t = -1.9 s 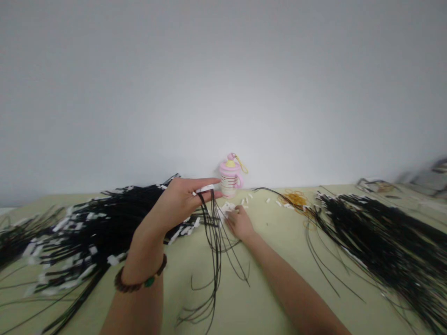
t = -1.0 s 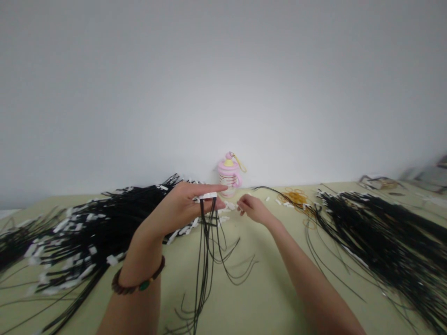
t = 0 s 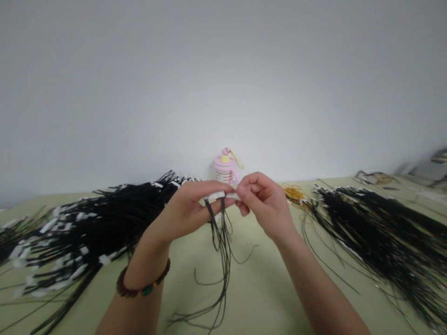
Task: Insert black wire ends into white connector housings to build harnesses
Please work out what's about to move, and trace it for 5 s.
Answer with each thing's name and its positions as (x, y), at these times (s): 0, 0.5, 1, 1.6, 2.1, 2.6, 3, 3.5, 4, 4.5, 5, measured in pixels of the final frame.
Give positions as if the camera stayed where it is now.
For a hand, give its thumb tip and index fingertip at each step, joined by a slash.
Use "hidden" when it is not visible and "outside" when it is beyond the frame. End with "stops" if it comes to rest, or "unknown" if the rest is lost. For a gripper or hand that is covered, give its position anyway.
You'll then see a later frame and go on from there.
black wire harness with wide white connector: (219, 228) (209, 220) (202, 217) (201, 214) (208, 212) (209, 212) (213, 211) (220, 215) (225, 217) (223, 214) (204, 215)
small white connector housing: (233, 195) (227, 185) (224, 181) (221, 178) (224, 178) (222, 177) (224, 178) (227, 182) (232, 185) (229, 184) (225, 183)
left hand: (233, 200)/(235, 196) (223, 189)/(220, 185) (220, 185)/(219, 185) (218, 181)/(216, 186) (219, 181)/(218, 188) (218, 184)/(217, 187) (218, 184)/(218, 184) (222, 188)/(220, 188) (226, 192)/(225, 192) (224, 188)/(223, 188) (221, 186)/(221, 187)
right hand: (237, 187)/(242, 192) (221, 207)/(217, 206) (265, 200)/(263, 198) (341, 155)/(339, 154) (249, 210)/(254, 227) (244, 214)/(249, 229) (241, 214)/(248, 229) (238, 199)/(238, 210) (240, 198)/(237, 208) (235, 198)/(233, 204) (233, 202)/(235, 205)

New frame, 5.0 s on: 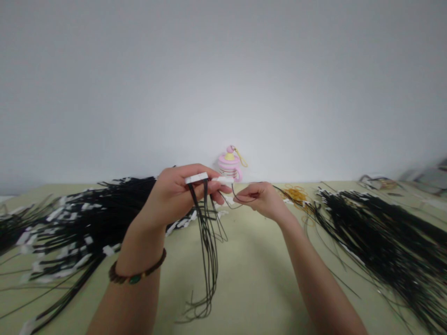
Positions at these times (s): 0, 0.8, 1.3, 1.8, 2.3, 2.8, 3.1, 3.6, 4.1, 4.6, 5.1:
black wire harness with wide white connector: (204, 211) (220, 207) (221, 210) (208, 205) (212, 206) (218, 208) (223, 210) (223, 210) (220, 210) (221, 215) (221, 215)
small white connector housing: (226, 180) (226, 176) (227, 178) (211, 170) (218, 174) (223, 176) (227, 176) (228, 176) (227, 176) (233, 184) (232, 185)
left hand: (221, 182)/(221, 184) (223, 182)/(221, 181) (222, 184)/(222, 183) (207, 174)/(208, 176) (216, 178)/(216, 181) (221, 181)/(220, 183) (223, 182)/(223, 179) (221, 183)/(223, 178) (220, 183)/(221, 178) (226, 189)/(229, 189) (226, 190)/(228, 189)
right hand: (233, 200)/(235, 203) (229, 200)/(231, 212) (227, 201)/(229, 212) (343, 202)/(339, 205) (289, 173)/(284, 171) (243, 196)/(246, 210) (244, 198)/(248, 211) (244, 194)/(249, 207) (237, 195)/(236, 208) stops

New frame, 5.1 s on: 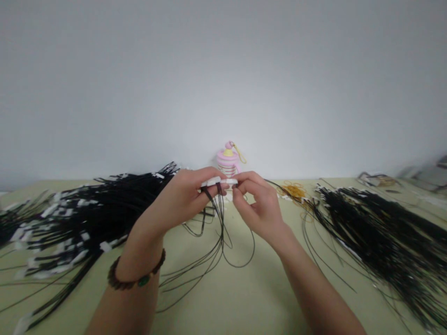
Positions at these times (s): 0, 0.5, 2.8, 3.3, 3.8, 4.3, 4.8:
black wire harness with wide white connector: (220, 212) (195, 209) (204, 217) (209, 208) (209, 205) (218, 204) (209, 197)
small white connector housing: (232, 181) (217, 175) (237, 194) (233, 174) (228, 166) (231, 169) (212, 159)
left hand: (225, 186)/(228, 185) (213, 176)/(213, 177) (238, 191)/(239, 199) (231, 175)/(231, 178) (225, 168)/(225, 171) (230, 170)/(233, 172) (210, 158)/(210, 162)
right hand: (236, 190)/(236, 201) (237, 205)/(236, 207) (227, 190)/(225, 187) (225, 190)/(228, 183) (222, 201)/(222, 207) (227, 198)/(224, 205) (336, 192)/(326, 195)

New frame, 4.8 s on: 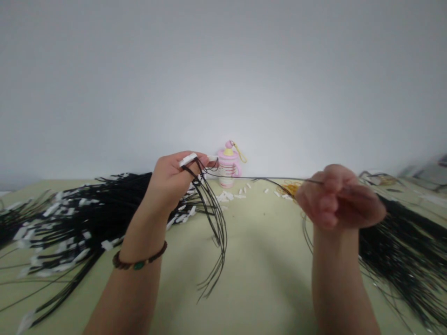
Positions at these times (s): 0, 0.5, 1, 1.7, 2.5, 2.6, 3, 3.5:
black wire harness with wide white connector: (210, 195) (216, 196) (228, 202) (234, 206) (238, 209) stops
small white connector housing: (213, 158) (216, 162) (225, 167) (231, 171) (235, 173) stops
left hand: (211, 157)/(210, 161) (214, 163)/(215, 166) (223, 171)/(227, 168) (226, 177)/(233, 168) (230, 180)/(235, 178) (230, 180)/(235, 178) (230, 184)/(236, 183) (228, 180)/(230, 183)
right hand: (337, 189)/(327, 192) (293, 169)/(291, 158) (237, 197)/(250, 215) (242, 197)/(253, 214) (245, 199)/(254, 216) (245, 199)/(254, 216) (245, 197)/(256, 215) (243, 187)/(242, 199)

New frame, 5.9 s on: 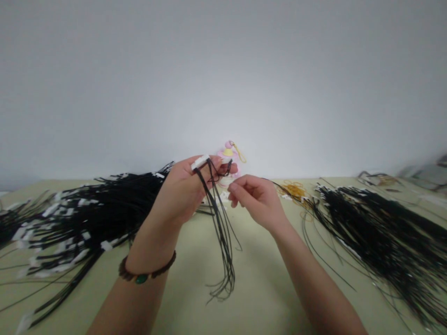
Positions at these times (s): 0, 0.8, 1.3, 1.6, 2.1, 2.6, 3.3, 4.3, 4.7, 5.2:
black wire harness with wide white connector: (216, 200) (238, 208) (219, 196) (207, 192) (228, 201) (229, 203) stops
small white connector housing: (226, 160) (239, 172) (216, 164) (203, 160) (226, 168) (229, 171) (229, 170) (228, 168) (233, 171) (235, 173)
left hand: (226, 158)/(235, 168) (233, 174)/(236, 170) (211, 165)/(213, 166) (199, 162)/(201, 165) (219, 168)/(219, 173) (224, 171)/(225, 175) (224, 171)/(223, 174) (223, 170)/(224, 172) (226, 172)/(227, 172) (229, 175)/(229, 178)
right hand: (229, 187)/(232, 194) (236, 191)/(233, 198) (299, 199)/(298, 200) (373, 152)/(370, 143) (236, 193)/(237, 212) (236, 192)/(237, 209) (238, 192)/(239, 207) (239, 184)/(241, 200) (240, 185)/(241, 197) (242, 185)/(244, 200)

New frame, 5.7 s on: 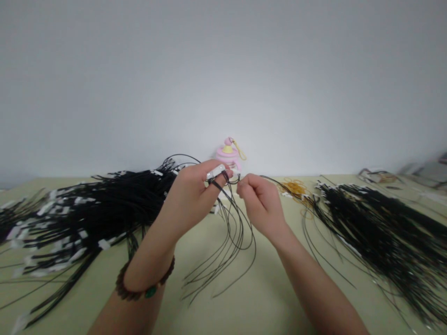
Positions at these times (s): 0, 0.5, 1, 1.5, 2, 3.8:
black wire harness with wide white connector: (233, 203) (232, 203) (232, 205) (232, 205) (232, 204) (176, 184)
left hand: (231, 172)/(231, 177) (230, 174)/(231, 180) (234, 175)/(231, 185) (235, 176)/(230, 186) (232, 173)/(232, 176) unknown
right hand: (242, 184)/(243, 199) (245, 183)/(243, 196) (244, 183)/(241, 197) (245, 183)/(242, 195) (243, 184)/(240, 197) (242, 179)/(239, 180)

